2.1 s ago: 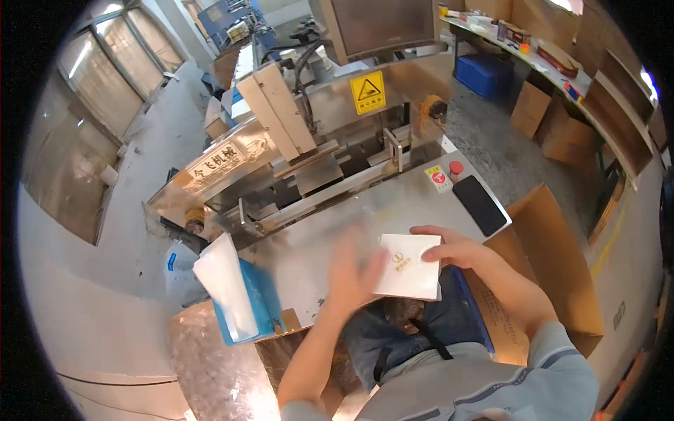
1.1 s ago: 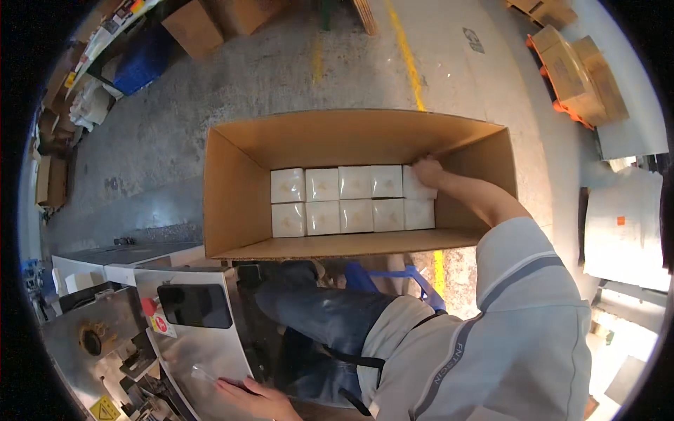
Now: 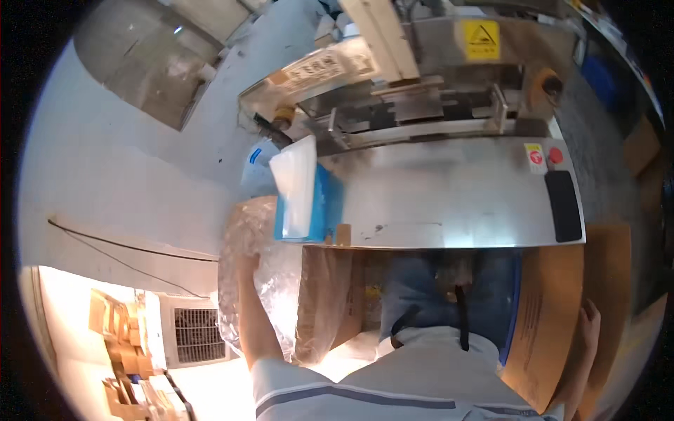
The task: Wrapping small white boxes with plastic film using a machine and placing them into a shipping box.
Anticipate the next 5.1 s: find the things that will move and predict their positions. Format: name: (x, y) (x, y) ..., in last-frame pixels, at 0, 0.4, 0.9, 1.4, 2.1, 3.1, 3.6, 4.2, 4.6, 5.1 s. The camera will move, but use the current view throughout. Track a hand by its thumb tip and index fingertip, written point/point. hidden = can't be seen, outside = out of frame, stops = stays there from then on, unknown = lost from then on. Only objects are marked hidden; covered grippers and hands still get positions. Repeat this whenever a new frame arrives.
clear plastic bag: hidden (301, 170) (283, 154) (452, 259) (460, 252) (427, 145) (430, 158) (433, 155) (437, 151) hidden
left hand: (252, 237)/(246, 232) (300, 175)/(291, 178) (274, 166)/(277, 165) (434, 244)/(432, 244) (441, 247)/(443, 239) (417, 119)/(409, 122) (450, 209)/(433, 185) (450, 214)/(437, 195) (438, 209)/(417, 186) (426, 208)/(401, 186)
right hand: (586, 309)/(591, 299) (608, 270)/(613, 252) (573, 250)/(579, 219) (461, 245)/(469, 238) (469, 247)/(475, 242) (452, 116)/(455, 117) (441, 139)/(439, 114) (438, 129)/(440, 110) (439, 118)/(441, 107) (461, 134)/(467, 115)

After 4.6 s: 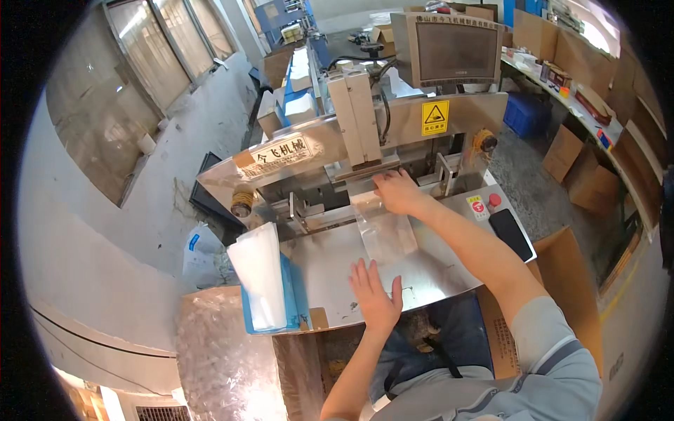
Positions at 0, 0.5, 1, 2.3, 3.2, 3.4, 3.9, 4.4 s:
white tissue pack with gold logo: hidden (382, 227) (379, 226) (436, 270) (562, 276) (576, 307) (517, 306) (505, 292)
left hand: (400, 279)/(377, 263) (389, 280)/(362, 266) (362, 241)/(345, 236) (185, 356)/(170, 360) (488, 269)/(474, 237) (438, 260)/(427, 239) (445, 268)/(434, 247) (450, 271)/(439, 249)
right hand: (383, 195)/(382, 184) (408, 206)/(409, 188) (410, 233)/(413, 220) (456, 271)/(458, 236) (562, 298)/(581, 255) (573, 324)/(586, 295) (523, 309)/(524, 304) (513, 294)/(510, 294)

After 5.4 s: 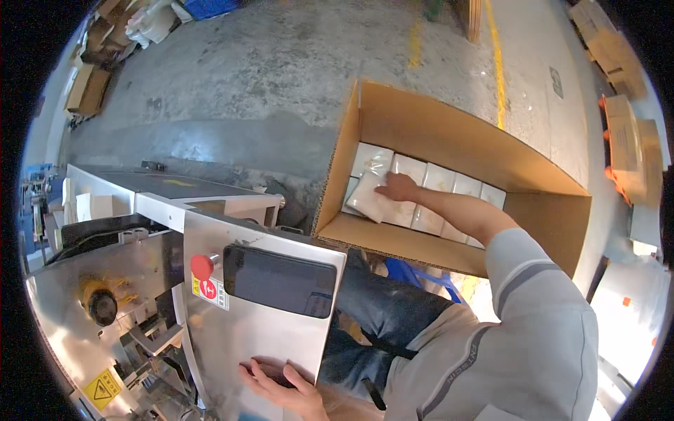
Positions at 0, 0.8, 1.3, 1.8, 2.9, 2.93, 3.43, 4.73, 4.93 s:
clear plastic bag: hidden hidden hidden outside outside outside outside (225, 381) (220, 372)
right hand: (378, 192)/(393, 180) (375, 206)/(388, 215) (399, 177)/(393, 163) (375, 289)/(353, 265) outside outside (329, 420)/(318, 412) (196, 362)/(194, 350) (181, 348)/(182, 335)

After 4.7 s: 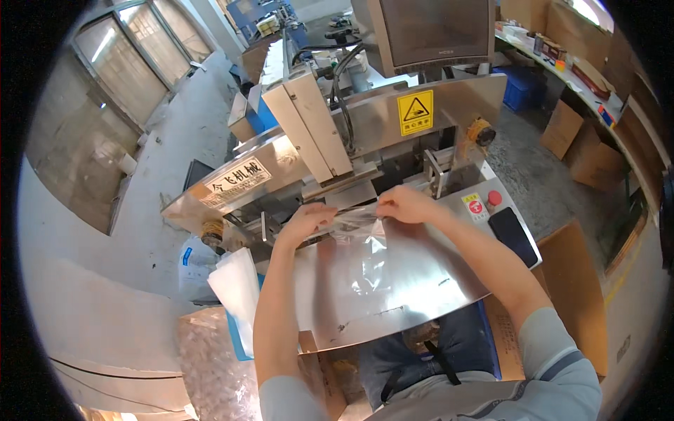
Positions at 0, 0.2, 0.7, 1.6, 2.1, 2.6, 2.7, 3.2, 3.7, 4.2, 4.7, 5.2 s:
white tissue pack with gold logo: hidden hidden hidden hidden hidden (367, 235) (367, 235) (364, 233) (390, 269) (543, 268) (549, 308) (523, 294)
clear plastic bag: (360, 247) (364, 240) (362, 230) (370, 237) (368, 237) hidden hidden hidden hidden hidden hidden hidden
left hand: (337, 212)/(336, 218) (341, 202)/(336, 210) (325, 190)/(326, 192) (402, 284)/(382, 269) (392, 300)/(375, 286) (379, 300)/(349, 289) (376, 299)/(347, 287) (340, 248)/(331, 243) (379, 275)/(364, 259) (322, 216)/(325, 217) (338, 265)/(335, 258) (394, 284)/(384, 284)
right hand: (382, 213)/(385, 209) (379, 197)/(385, 196) (363, 221)/(359, 197) (364, 216)/(359, 194) (354, 200)/(353, 177) (367, 202)/(365, 175) (383, 212)/(384, 187) (390, 237)/(395, 223) (413, 258)/(415, 228) (555, 286)/(561, 239) (548, 304)/(562, 302) (521, 297)/(530, 299)

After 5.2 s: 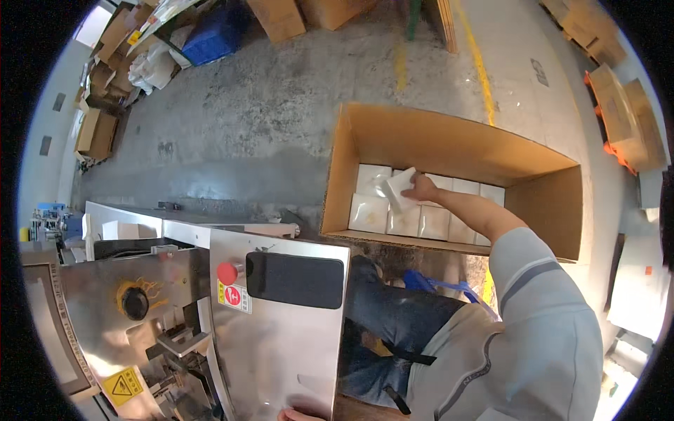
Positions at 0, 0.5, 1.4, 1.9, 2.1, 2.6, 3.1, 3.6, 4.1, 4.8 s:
white tissue pack with gold logo: (400, 189) (412, 182) (403, 183) (395, 182) (379, 182) (366, 181) hidden hidden hidden hidden
left hand: (289, 411)/(288, 412) (288, 413)/(287, 413) (289, 413)/(288, 413) (287, 417)/(287, 417) (289, 411)/(286, 412) outside outside outside outside outside
right hand: (402, 196)/(412, 181) (409, 182)/(424, 193) (409, 184)/(412, 182) (404, 183)/(405, 187) (395, 184)/(398, 188) (395, 206)/(394, 198) (380, 228)/(365, 209) (349, 312)/(321, 292) outside (334, 414)/(326, 405)

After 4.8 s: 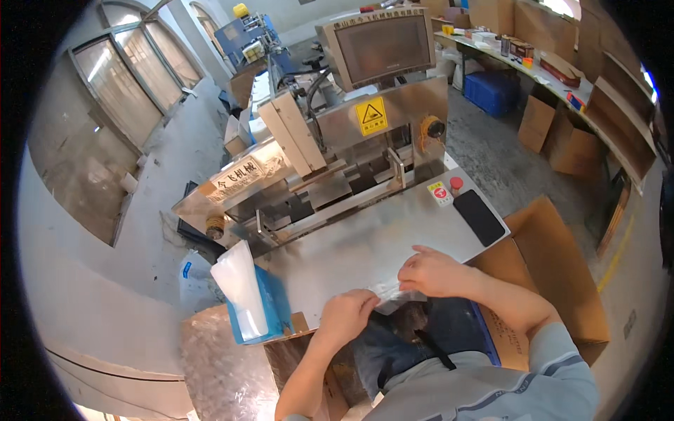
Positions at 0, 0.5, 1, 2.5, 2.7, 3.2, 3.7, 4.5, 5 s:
white tissue pack with gold logo: hidden hidden hidden (344, 228) (344, 228) (345, 225) (358, 234) (558, 247) (497, 295)
clear plastic bag: (393, 296) (362, 252) (343, 237) hidden hidden hidden hidden hidden hidden
left hand: (378, 303)/(379, 294) (337, 239)/(338, 242) (328, 203)/(322, 197) (368, 276)/(336, 265) (365, 275)/(334, 265) (331, 244)/(322, 247) (352, 245)/(336, 241) (315, 224)/(318, 222) (226, 291)/(220, 282)
right hand: (407, 291)/(410, 282) (375, 225)/(377, 222) (344, 204)/(344, 195) (340, 193)/(339, 179) (352, 198)/(351, 180) (367, 219)/(374, 208) (383, 226)/(389, 212) (565, 255)/(567, 248) (498, 304)/(498, 313)

